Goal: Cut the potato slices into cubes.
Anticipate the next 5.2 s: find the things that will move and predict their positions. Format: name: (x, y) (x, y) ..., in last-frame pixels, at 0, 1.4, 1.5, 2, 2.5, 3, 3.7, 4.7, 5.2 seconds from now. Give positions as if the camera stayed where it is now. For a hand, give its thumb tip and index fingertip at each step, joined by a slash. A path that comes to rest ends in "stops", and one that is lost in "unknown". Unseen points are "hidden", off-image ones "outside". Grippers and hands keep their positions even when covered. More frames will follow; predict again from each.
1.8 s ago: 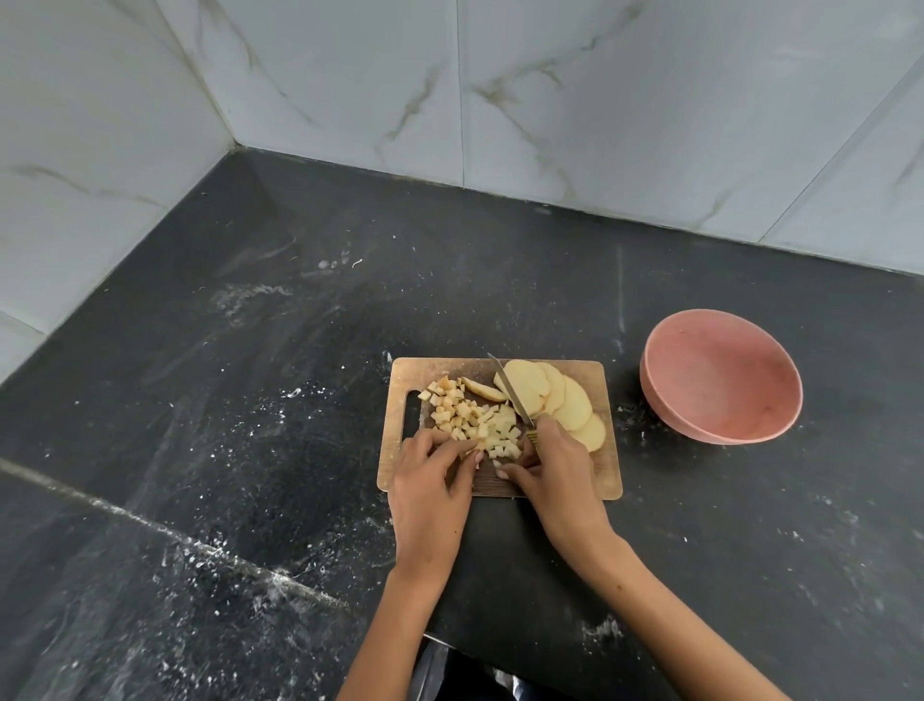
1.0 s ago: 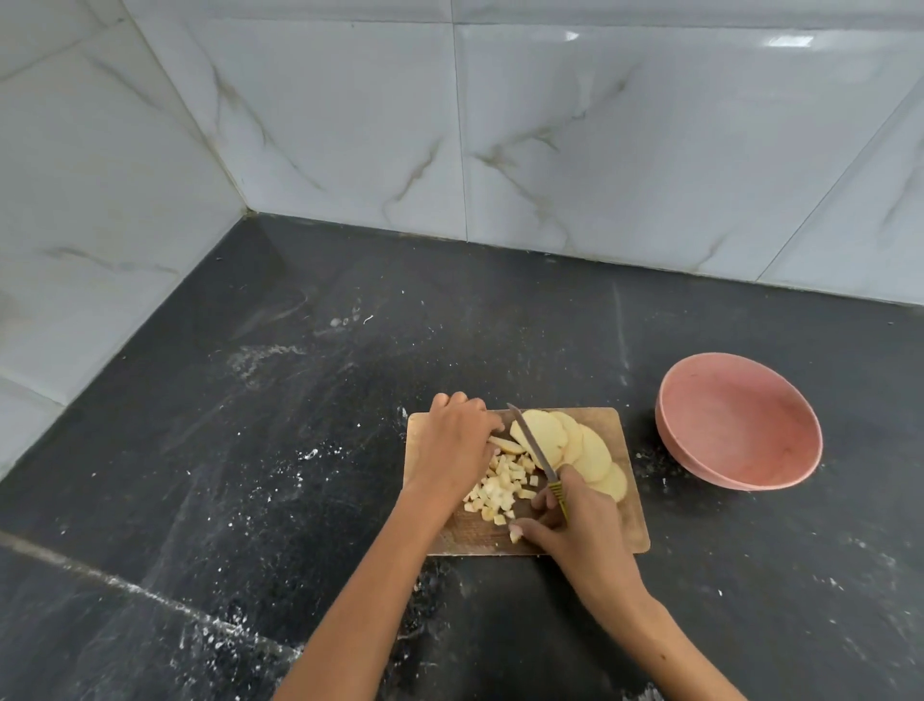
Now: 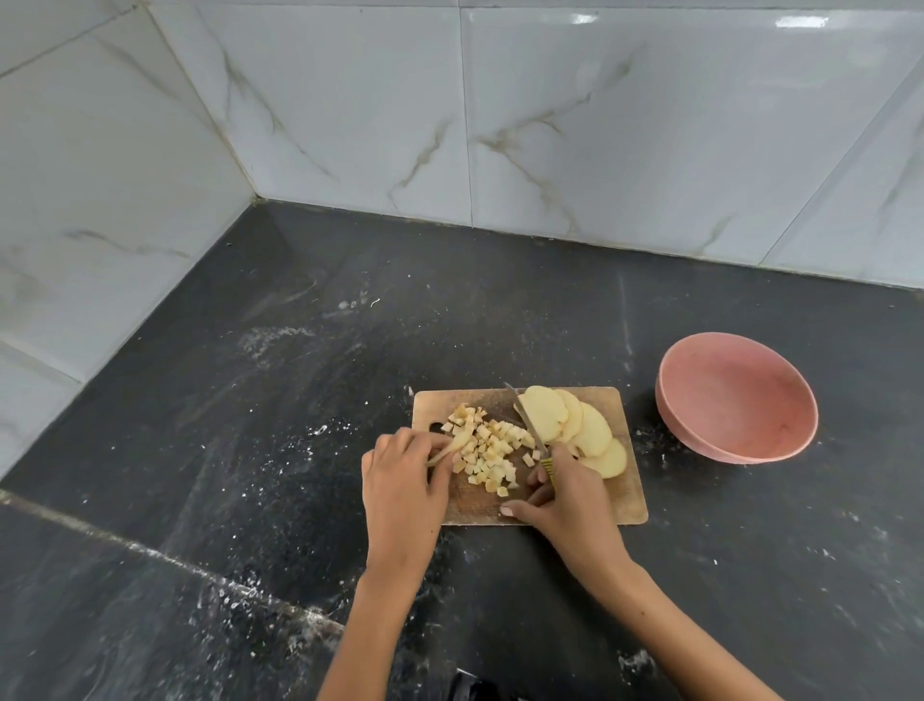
knife with yellow handle: (541, 451) (585, 505) (579, 508) (567, 514) (554, 501) (561, 511) (623, 536) (621, 504) (591, 507)
narrow potato strip: (452, 447) (519, 498) (526, 496) (536, 494) (538, 493) (540, 497) (544, 491) (557, 482) (556, 480)
left hand: (455, 452)/(449, 443) (515, 494)/(516, 497) (523, 493)/(519, 492) (527, 488)/(528, 486) (524, 489)/(527, 487) (523, 490)/(526, 488) (524, 502)/(549, 453) (560, 480)/(555, 474) (563, 483)/(559, 488)
right hand: (501, 506)/(537, 481) (573, 505)/(586, 537) (571, 507)/(585, 536) (561, 517)/(574, 537) (572, 524)/(562, 517) (586, 547)/(573, 533) (615, 541)/(638, 572) (615, 508)/(622, 528) (607, 534)/(601, 536)

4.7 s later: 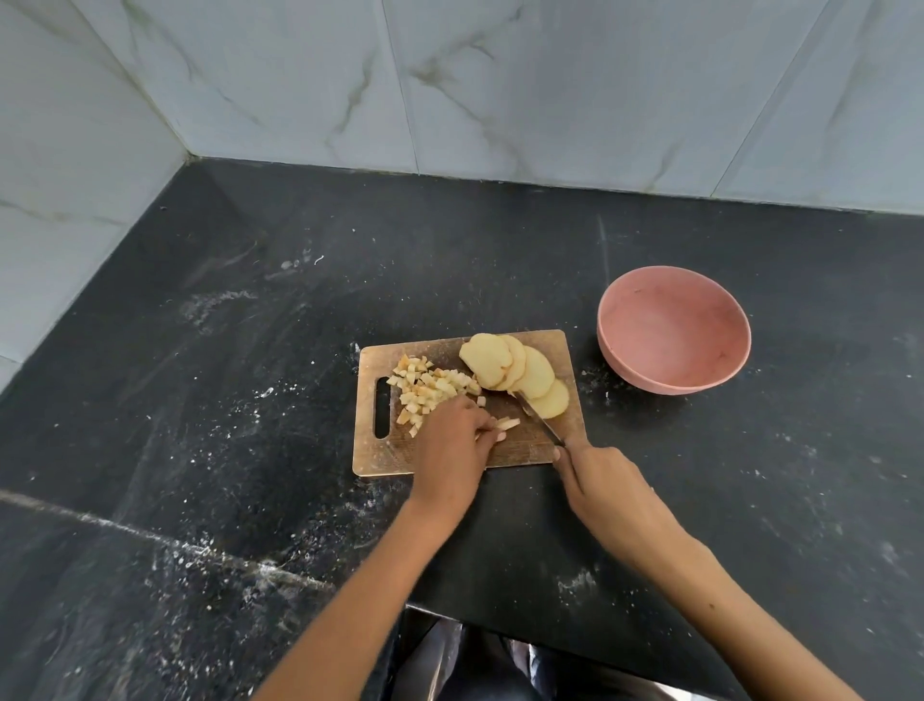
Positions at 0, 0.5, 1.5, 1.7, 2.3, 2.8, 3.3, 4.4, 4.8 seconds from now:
knife with yellow handle: (559, 441) (534, 446) (553, 472) (554, 468) (528, 448) (548, 463) (531, 458) (552, 493) (527, 472)
narrow potato strip: (501, 425) (499, 423) (498, 426) (499, 424) (493, 429) (495, 429) (490, 436) (488, 442) (483, 445)
left hand: (503, 423)/(499, 418) (506, 426)/(502, 431) (495, 437)/(502, 426) (492, 448)/(497, 425) (486, 451)/(498, 436) (484, 455)/(493, 432) (490, 440)/(484, 440) (485, 446)/(481, 451) (482, 449)/(474, 447)
right hand: (552, 445)/(561, 464) (549, 471)/(542, 473) (560, 489)/(563, 495) (547, 472)/(562, 486) (523, 456)/(536, 472) (540, 468)/(552, 478) (523, 458)/(539, 467) (547, 496)/(569, 508) (521, 472)/(537, 479)

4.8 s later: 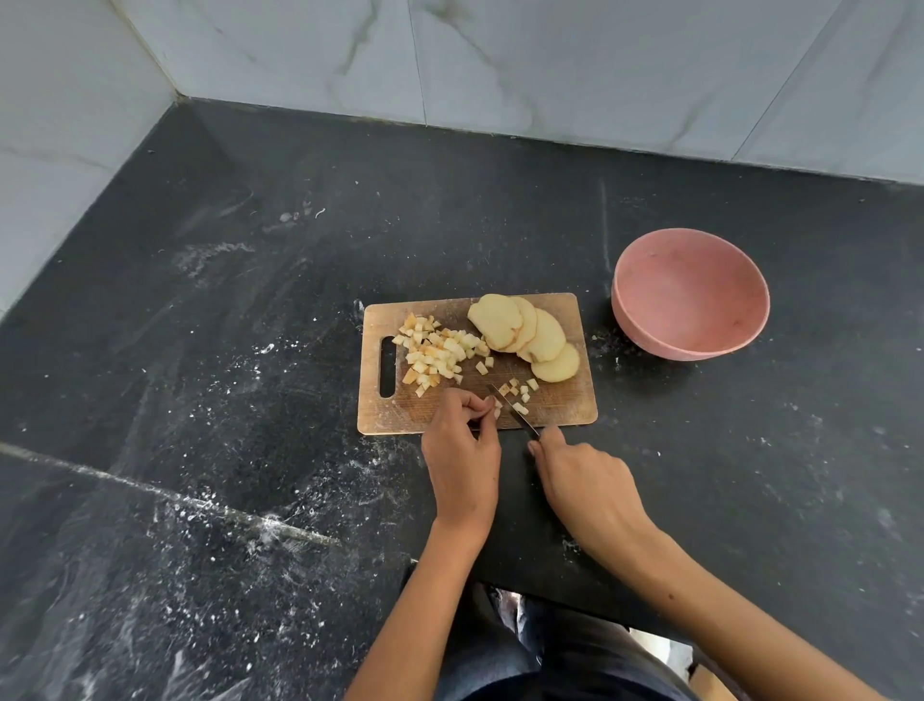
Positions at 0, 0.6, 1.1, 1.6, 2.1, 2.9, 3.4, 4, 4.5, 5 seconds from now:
knife with yellow handle: (536, 434) (549, 447) (535, 379) (536, 360) (522, 366) (508, 422) (528, 386) (513, 338) (549, 318) (568, 322)
left hand: (491, 410)/(483, 407) (488, 408)/(483, 409) (462, 391)/(464, 376) (458, 394)/(458, 378) (462, 383)/(457, 381) (458, 405)/(456, 405) (444, 389)/(447, 368) (430, 379)/(431, 358) (484, 337)/(479, 313) (523, 338)/(497, 306)
right hand: (529, 434)/(544, 442) (542, 449)/(560, 462) (523, 414)/(541, 406) (532, 384)/(540, 386) (524, 387)/(527, 392) (504, 429)/(521, 438) (504, 408)/(532, 413) (499, 369)/(508, 366) (526, 349)/(532, 349) (545, 344)/(552, 339)

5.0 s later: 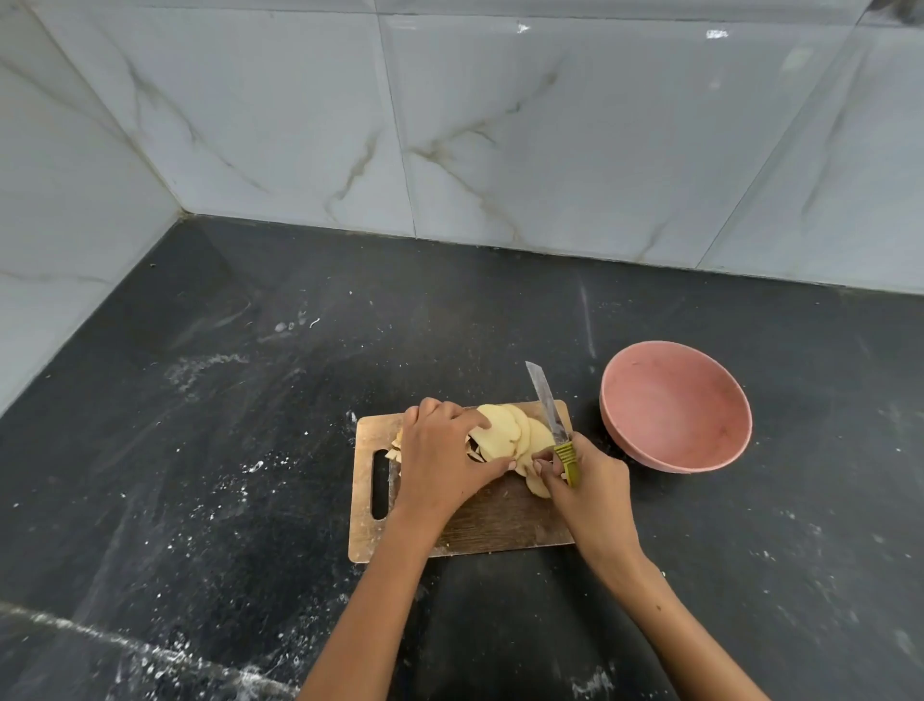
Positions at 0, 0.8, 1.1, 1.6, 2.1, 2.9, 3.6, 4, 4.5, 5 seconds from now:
knife with yellow handle: (560, 437) (544, 436) (575, 458) (572, 473) (569, 512) (593, 553) (591, 551) (572, 530) (577, 530) (542, 506)
oval potato slice: (494, 432) (488, 457) (531, 512) (523, 512) (515, 506) stops
left hand: (516, 453)/(489, 419) (473, 475)/(478, 459) (533, 534)/(532, 524) (544, 560)/(523, 521) (536, 530)/(518, 497) (537, 517)/(518, 473) (534, 519)/(515, 482) (533, 522)/(516, 483) (533, 521)/(517, 485) (531, 524)/(519, 492)
right hand: (539, 459)/(545, 453) (521, 471)/(542, 450) (549, 482)/(573, 490) (546, 498)/(560, 489) (563, 517)/(573, 529) (601, 573)/(606, 580) (587, 558)/(603, 572) (568, 534)/(579, 544) (570, 533)/(580, 548) (560, 531)/(557, 532)

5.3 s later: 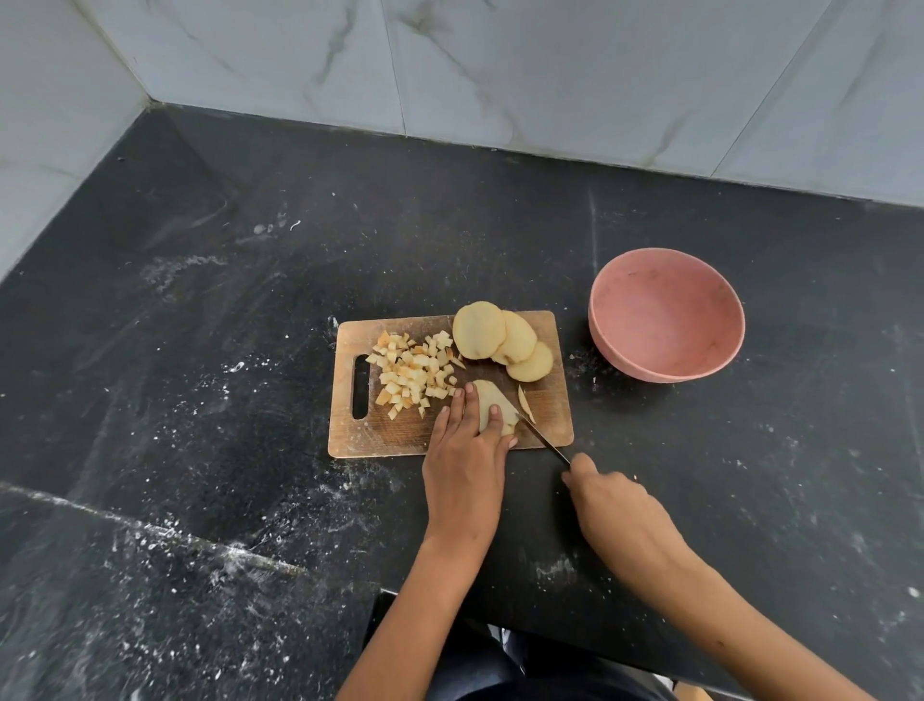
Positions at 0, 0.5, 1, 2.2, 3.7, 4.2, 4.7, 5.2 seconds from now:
knife with yellow handle: (564, 461) (578, 463) (519, 417) (518, 419) (511, 419) (563, 475) (533, 437) (511, 423)
left hand: (507, 429)/(496, 400) (503, 435)/(494, 406) (499, 430)/(496, 404) (498, 445)/(493, 424) (495, 444)/(482, 421) stops
right hand: (572, 480)/(578, 486) (572, 467)/(592, 488) (519, 425)/(529, 439) (517, 424)/(526, 438) (520, 436)/(522, 432) (563, 489)/(576, 504) (530, 442)/(539, 461) (510, 426)/(518, 441)

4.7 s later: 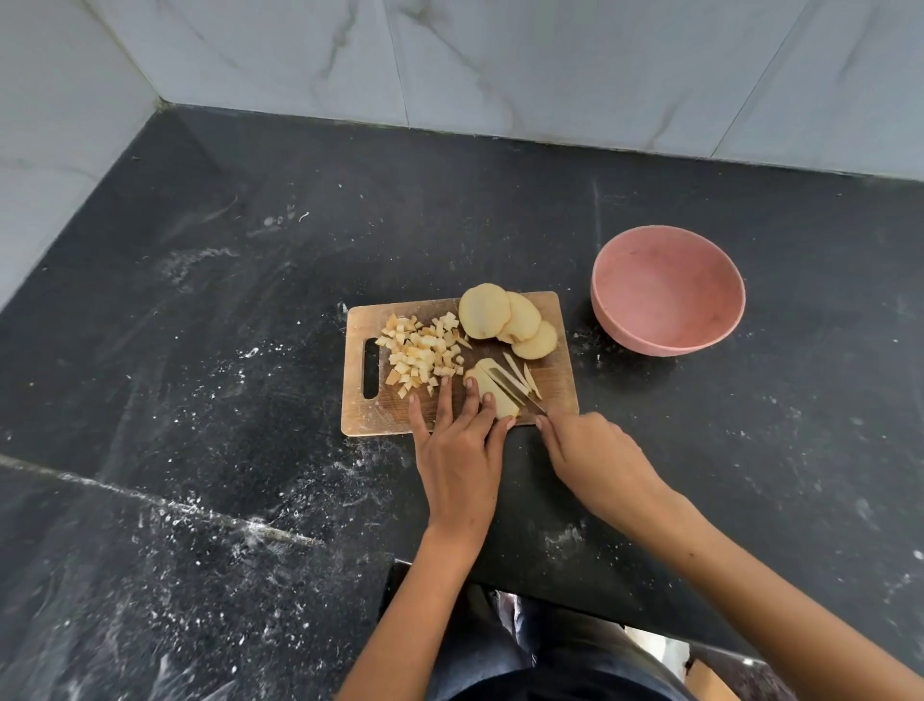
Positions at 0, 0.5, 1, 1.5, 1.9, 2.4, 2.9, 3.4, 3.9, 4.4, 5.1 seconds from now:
knife with yellow handle: (539, 411) (518, 399) (509, 394) (563, 448) (554, 422) (506, 402) (569, 453) (518, 413) (519, 412) (516, 408) (525, 410)
left hand: (504, 417)/(491, 400) (500, 420)/(491, 401) (499, 414)/(488, 400) (501, 418)/(490, 404) (501, 417)/(490, 403) (497, 418)/(489, 405) (497, 418)/(490, 403) (499, 419)/(492, 405) (497, 418)/(493, 409) (494, 398)/(492, 399) (497, 394)/(497, 403)
right hand: (536, 415)/(546, 434) (516, 401)/(524, 417) (515, 412)/(517, 409) (559, 448)/(570, 480) (548, 426)/(560, 450) (521, 416)/(518, 414) (565, 456)/(580, 490) (515, 415)/(527, 434) (543, 431)/(534, 417) (535, 423)/(527, 415) (521, 417)/(529, 426)

